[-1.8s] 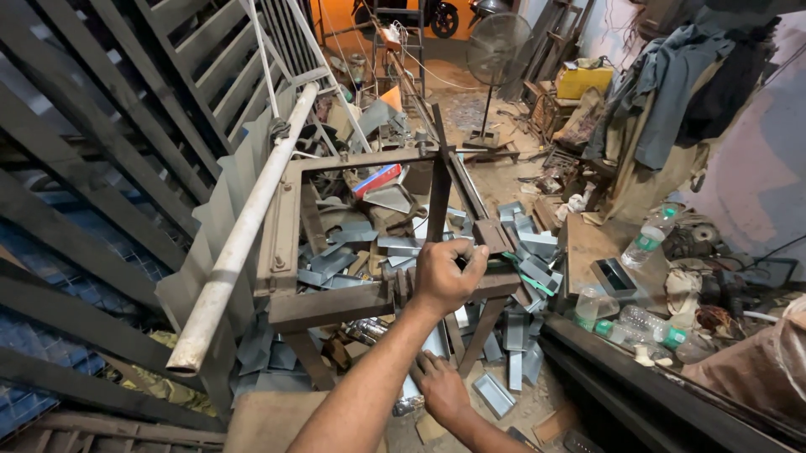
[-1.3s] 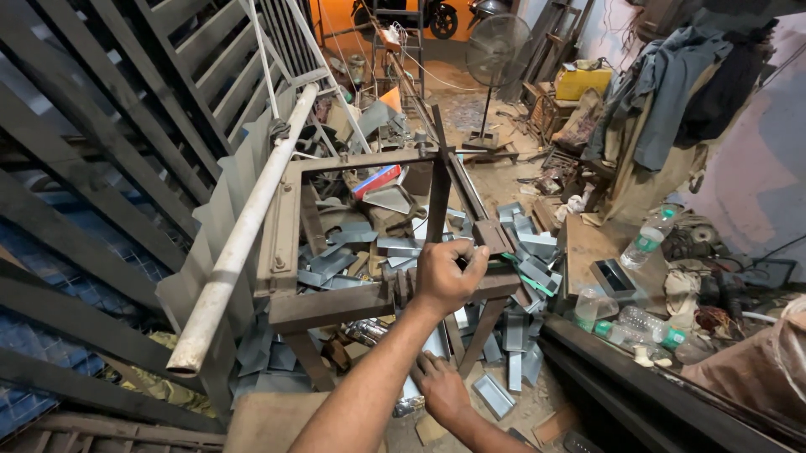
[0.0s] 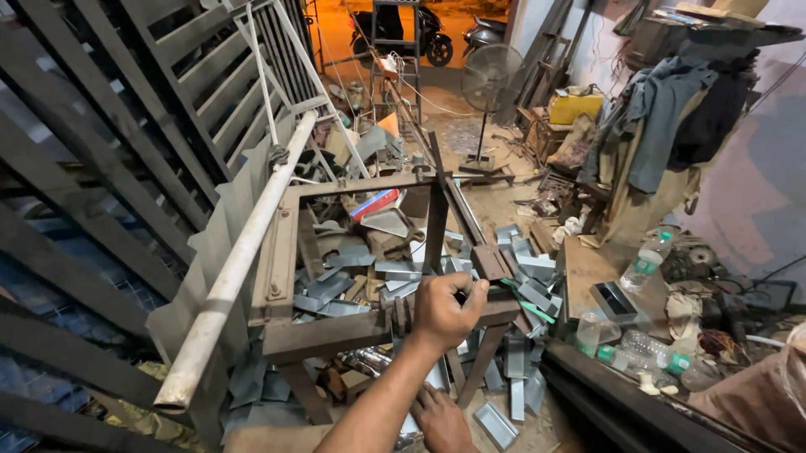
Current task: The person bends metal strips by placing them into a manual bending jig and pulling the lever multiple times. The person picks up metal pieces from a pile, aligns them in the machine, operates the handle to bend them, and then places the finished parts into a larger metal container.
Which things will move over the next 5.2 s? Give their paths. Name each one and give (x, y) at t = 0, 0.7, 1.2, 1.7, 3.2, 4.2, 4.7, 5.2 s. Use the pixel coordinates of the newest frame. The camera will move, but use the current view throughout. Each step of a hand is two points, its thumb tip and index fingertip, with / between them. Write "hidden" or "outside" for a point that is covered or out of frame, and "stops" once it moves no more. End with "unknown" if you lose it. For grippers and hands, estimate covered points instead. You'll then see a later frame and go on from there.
left hand: (486, 280)/(466, 301) (482, 281)/(465, 302) (484, 282)/(468, 303) (485, 285)/(468, 305) (485, 282)/(468, 301) (484, 278)/(466, 298) (483, 277)/(473, 296) (480, 268)/(469, 281)

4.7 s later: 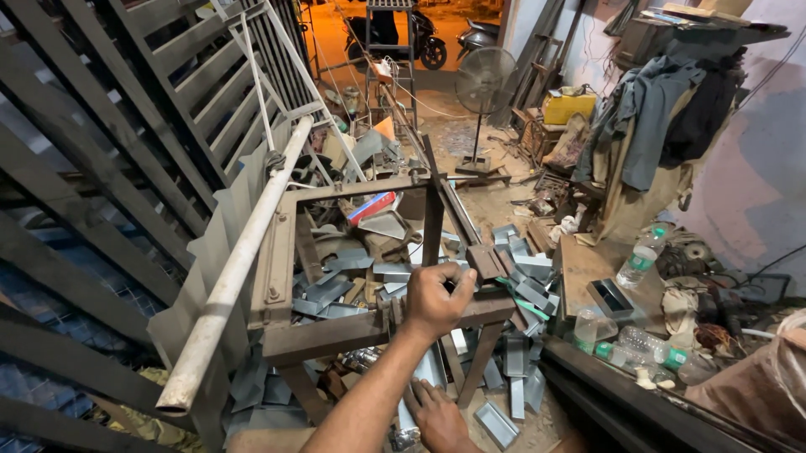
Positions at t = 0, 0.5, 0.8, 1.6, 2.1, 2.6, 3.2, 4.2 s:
rusty steel bending lever: (436, 302) (433, 295) (433, 295) (429, 283) (424, 265) (420, 257) (417, 248) (437, 344)
galvanized sheet metal piece: (424, 372) (422, 373) (423, 373) (420, 374) (420, 372) (418, 371) (419, 367) (494, 409)
left hand: (472, 271)/(463, 289) (469, 262)/(458, 275) (471, 262)/(459, 277) (463, 233)/(455, 249) (447, 188)/(445, 208) (440, 176)/(441, 195) (431, 161)/(433, 181) (483, 353)/(465, 370)
right hand: (424, 414)/(408, 386) (423, 414)/(408, 385) (425, 416)/(409, 386) (427, 413)/(409, 384) (424, 409)/(410, 383) (423, 412)/(409, 386) (427, 410)/(413, 387) (509, 408)/(508, 393)

